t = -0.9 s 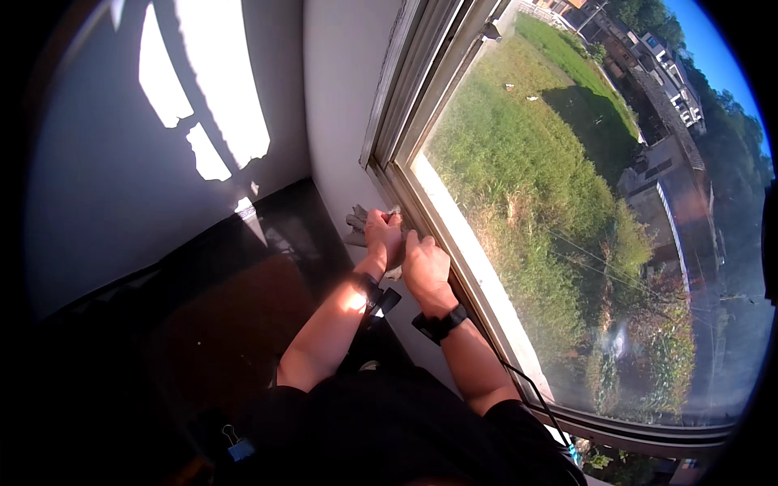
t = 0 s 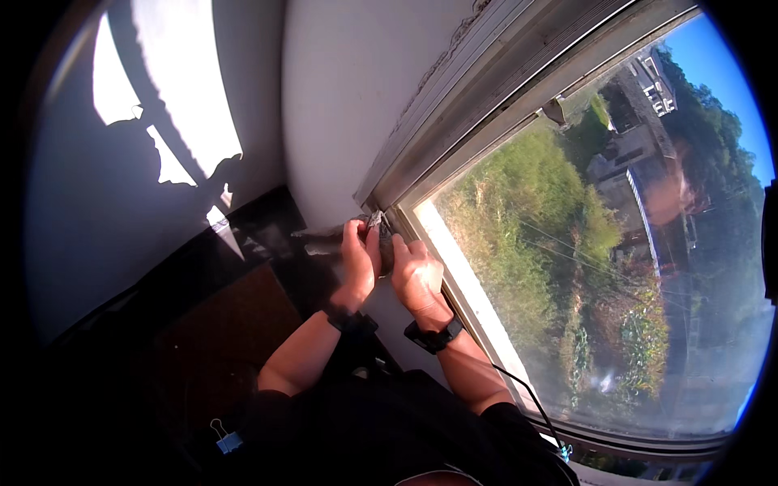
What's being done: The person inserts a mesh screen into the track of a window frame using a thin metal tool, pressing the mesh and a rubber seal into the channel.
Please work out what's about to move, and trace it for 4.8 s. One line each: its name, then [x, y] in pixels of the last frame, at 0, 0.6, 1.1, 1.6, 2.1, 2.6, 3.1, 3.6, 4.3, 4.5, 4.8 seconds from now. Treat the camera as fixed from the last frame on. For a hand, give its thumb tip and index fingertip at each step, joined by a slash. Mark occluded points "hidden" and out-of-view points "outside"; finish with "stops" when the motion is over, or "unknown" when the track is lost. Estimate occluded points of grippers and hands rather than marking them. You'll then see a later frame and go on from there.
crumpled gray cloth: [376, 238] [381, 246] [365, 228] [362, 208] [368, 230] [374, 236] [376, 242] [377, 242] [372, 240] [381, 258] [376, 238]
left hand: [375, 228]/[367, 227] [376, 234]/[372, 229] [360, 212]/[359, 203] [363, 212]/[360, 201] [368, 213]/[366, 205] [368, 217]/[367, 206] [369, 225]/[370, 217] [371, 225]/[371, 218] [368, 218]/[372, 211] [386, 251]/[389, 247] [369, 217]/[372, 208]
right hand: [401, 256]/[397, 237] [399, 261]/[396, 242] [380, 224]/[386, 222] [366, 225]/[369, 222] [383, 226]/[388, 224] [389, 231]/[389, 226] [391, 233]/[392, 230] [391, 232]/[392, 230] [387, 231]/[389, 229] [412, 262]/[414, 261] [397, 235]/[398, 234]

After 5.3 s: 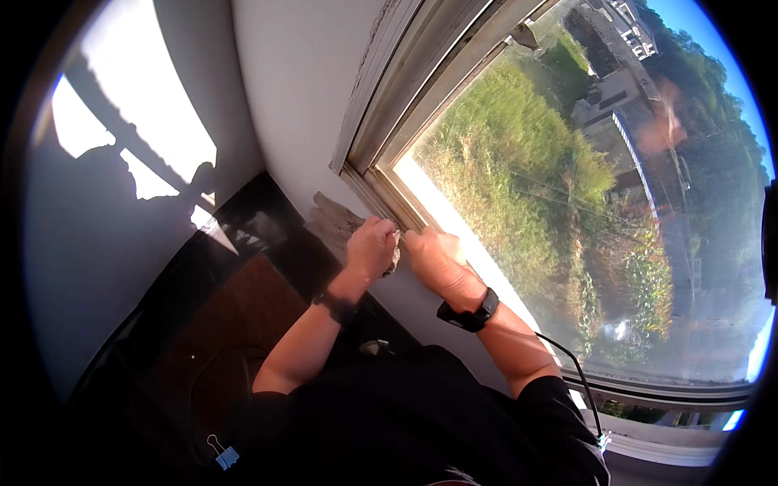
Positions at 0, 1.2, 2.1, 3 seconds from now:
crumpled gray cloth: [384, 245] [382, 249] [378, 247] [365, 255]
left hand: [391, 232]/[391, 232] [381, 220]/[380, 212] [379, 222]/[379, 215] [362, 224]/[360, 219]

